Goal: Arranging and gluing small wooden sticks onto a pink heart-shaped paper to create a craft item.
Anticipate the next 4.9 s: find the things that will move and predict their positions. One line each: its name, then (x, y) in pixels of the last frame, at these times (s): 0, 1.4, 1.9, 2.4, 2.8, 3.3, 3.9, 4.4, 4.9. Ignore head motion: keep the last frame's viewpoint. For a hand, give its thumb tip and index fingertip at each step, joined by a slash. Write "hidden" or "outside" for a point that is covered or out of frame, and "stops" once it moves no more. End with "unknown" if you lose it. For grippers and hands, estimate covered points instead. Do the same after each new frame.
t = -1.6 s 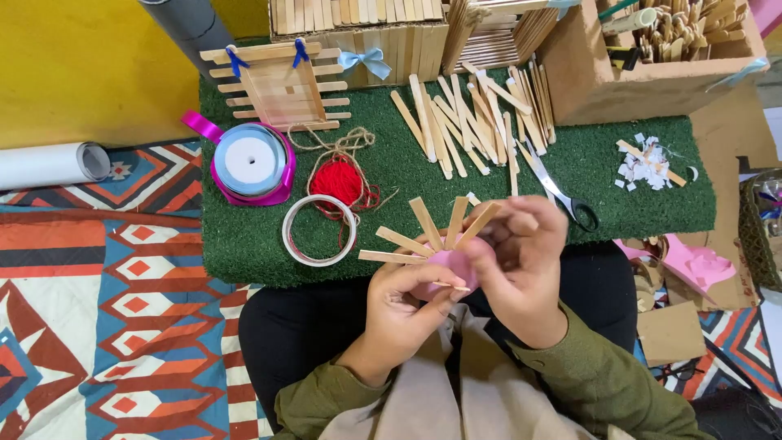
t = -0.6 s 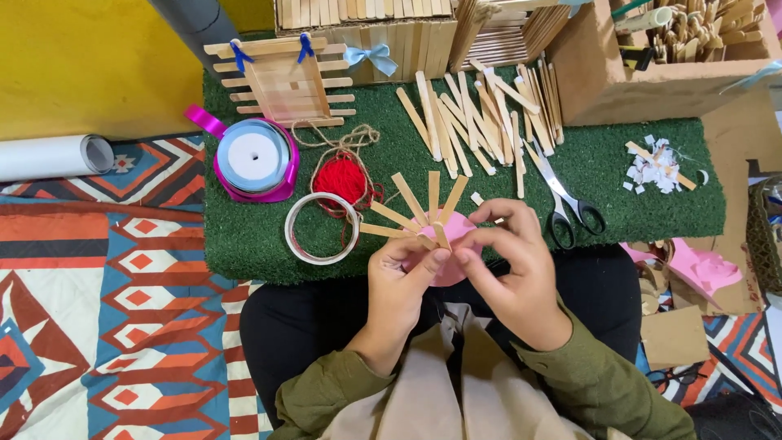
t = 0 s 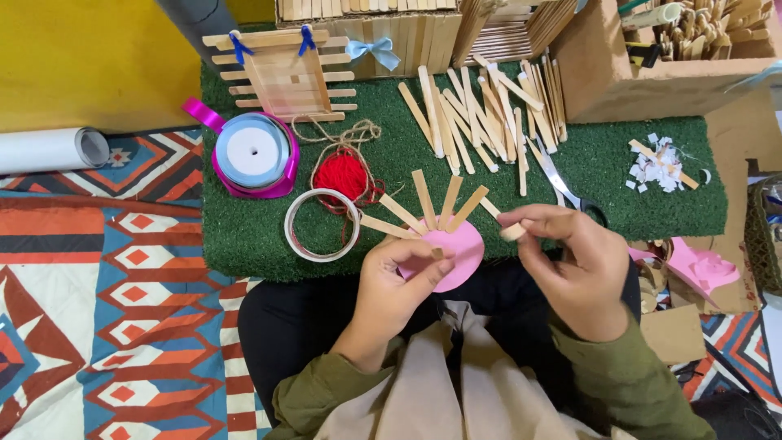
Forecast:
short wooden stick: (513, 231) (488, 235) (493, 235) (498, 231) (500, 225) (499, 214) stops
short wooden stick: (437, 253) (447, 281) (453, 285) (455, 286) (447, 277) (452, 266) stops
left hand: (453, 268)/(443, 261) (453, 292)/(449, 278) (466, 293)/(463, 279) (469, 291)/(466, 279) (462, 285)/(459, 275) (468, 274)/(464, 263) (463, 283)/(461, 273) (461, 278)/(460, 270) (467, 277)/(465, 269)
right hand: (512, 233)/(522, 231) (506, 227)/(495, 225) (506, 224)/(494, 218) (485, 231)/(494, 222) (477, 230)/(496, 211) (468, 243)/(480, 221) (475, 238)/(470, 239) (475, 237)/(469, 242) (478, 232)/(476, 235)

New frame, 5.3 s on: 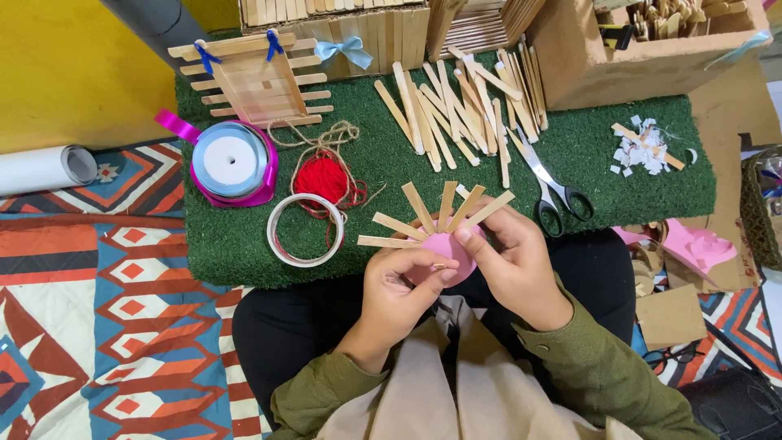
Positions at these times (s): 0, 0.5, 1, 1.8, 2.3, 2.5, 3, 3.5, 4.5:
short wooden stick: (486, 210) (490, 214) (481, 227) (489, 249) (482, 235) (484, 238) (477, 216) (478, 209) (485, 218)
left hand: (457, 276)/(456, 269) (454, 275)/(453, 271) (438, 277)/(434, 269) (450, 287)/(448, 282) (446, 275)/(444, 270) (454, 276)/(451, 268) (439, 267)/(437, 262) (450, 268)/(448, 263) (454, 277)/(453, 270)
right hand: (461, 232)/(458, 239) (459, 241)/(464, 233) (504, 207)/(487, 174) (475, 216)/(470, 206) (485, 211)/(482, 201) (483, 209)/(485, 212) (477, 231)/(503, 165) (456, 235)/(452, 234) (468, 211)/(475, 217)

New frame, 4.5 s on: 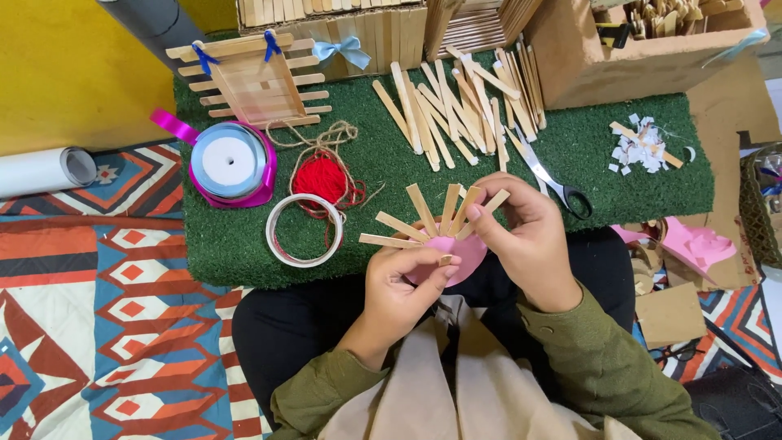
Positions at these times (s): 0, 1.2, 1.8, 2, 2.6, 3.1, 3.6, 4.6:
pink paper with fan of wooden sticks: (450, 251) (444, 245) (429, 238) (430, 238) (425, 244) (418, 245) stops
short wooden stick: (483, 214) (480, 207) (454, 190) (457, 191) (463, 202) stops
short wooden stick: (445, 259) (438, 254) (415, 227) (426, 229) (481, 220) (475, 229) (472, 221) (468, 226)
left hand: (453, 274)/(451, 267) (451, 266)/(448, 258) (436, 239)/(433, 238) (438, 240)/(430, 238) (421, 242)/(346, 192) (427, 244)/(320, 207) (415, 244)/(313, 206) (421, 242)/(316, 201)
right hand: (466, 207)/(473, 213) (451, 231)/(461, 219) (458, 214)/(481, 172) (427, 237)/(436, 216) (480, 229)/(489, 222) (466, 236)/(472, 226) (464, 222)/(471, 220) (453, 226)/(459, 223)

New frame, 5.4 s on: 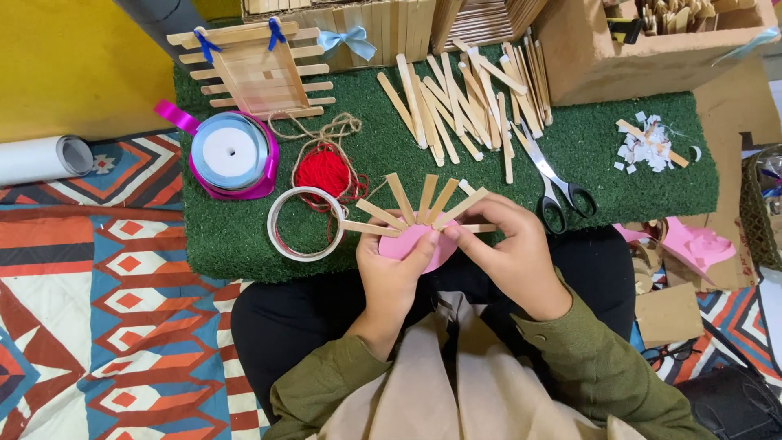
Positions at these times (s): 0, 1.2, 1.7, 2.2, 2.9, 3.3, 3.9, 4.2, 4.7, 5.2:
right hand: (446, 229)/(455, 226) (463, 229)/(467, 230) (470, 222)/(468, 231) (471, 219)/(460, 231) (480, 217)/(467, 227) (471, 216)/(465, 227) (470, 214)/(463, 226) (465, 215)/(461, 224) (463, 215)/(459, 222) (481, 203)/(481, 168)

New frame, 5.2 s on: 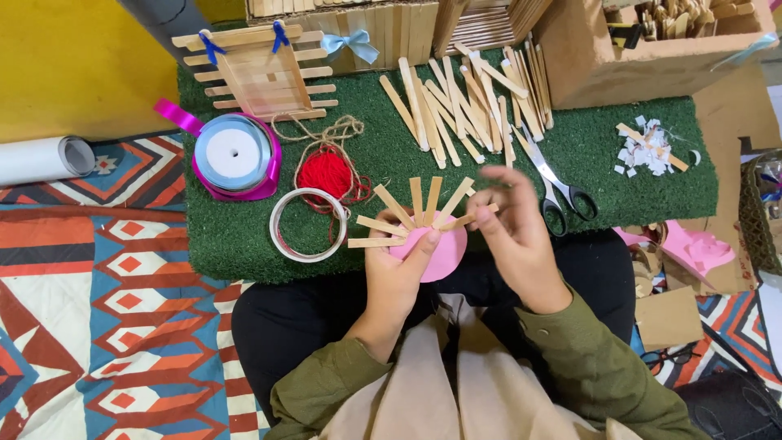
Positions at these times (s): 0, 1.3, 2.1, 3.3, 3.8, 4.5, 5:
pink paper with fan of wooden sticks: (428, 248) (428, 258) (433, 260) (440, 263) stops
short wooden stick: (468, 219) (465, 225) (467, 218) (473, 221) (476, 218) (475, 214) (490, 202)
left hand: (440, 236)/(418, 218) (436, 246)/(427, 226) (440, 250)/(433, 231) (443, 251)/(443, 236) (444, 252)/(447, 240) (445, 246)/(442, 235) (447, 245)/(442, 234)
right hand: (482, 205)/(482, 171) (462, 222)/(459, 221) (465, 214)/(458, 216) (456, 216)/(457, 236) (459, 220)/(462, 239) (456, 217)/(466, 239) (481, 197)/(467, 197)

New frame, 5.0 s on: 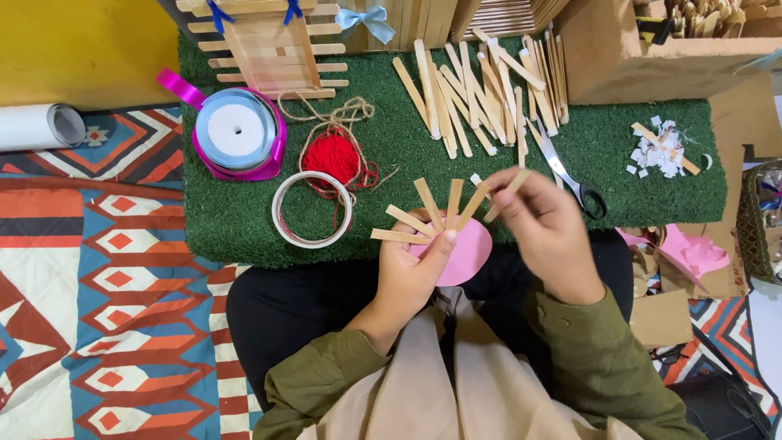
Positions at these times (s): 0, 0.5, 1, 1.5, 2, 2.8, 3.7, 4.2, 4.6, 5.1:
short wooden stick: (506, 196) (522, 188) (523, 183) (525, 179) (517, 191) (511, 182) (479, 198) stops
left hand: (456, 238)/(452, 226) (464, 245)/(465, 234) (467, 249)/(468, 241) (460, 245)/(461, 232) (449, 235)/(447, 223) (454, 235)/(451, 223) (449, 228)/(440, 213) (450, 225)/(443, 211) (448, 226)/(442, 210) (454, 231)/(439, 213)
right hand: (498, 190)/(482, 189) (486, 195)/(485, 190) (472, 190)/(466, 171) (487, 191)/(486, 176) (479, 199)/(479, 191) (493, 180)/(485, 197) (473, 187)/(471, 188) (466, 191)/(467, 190) stops

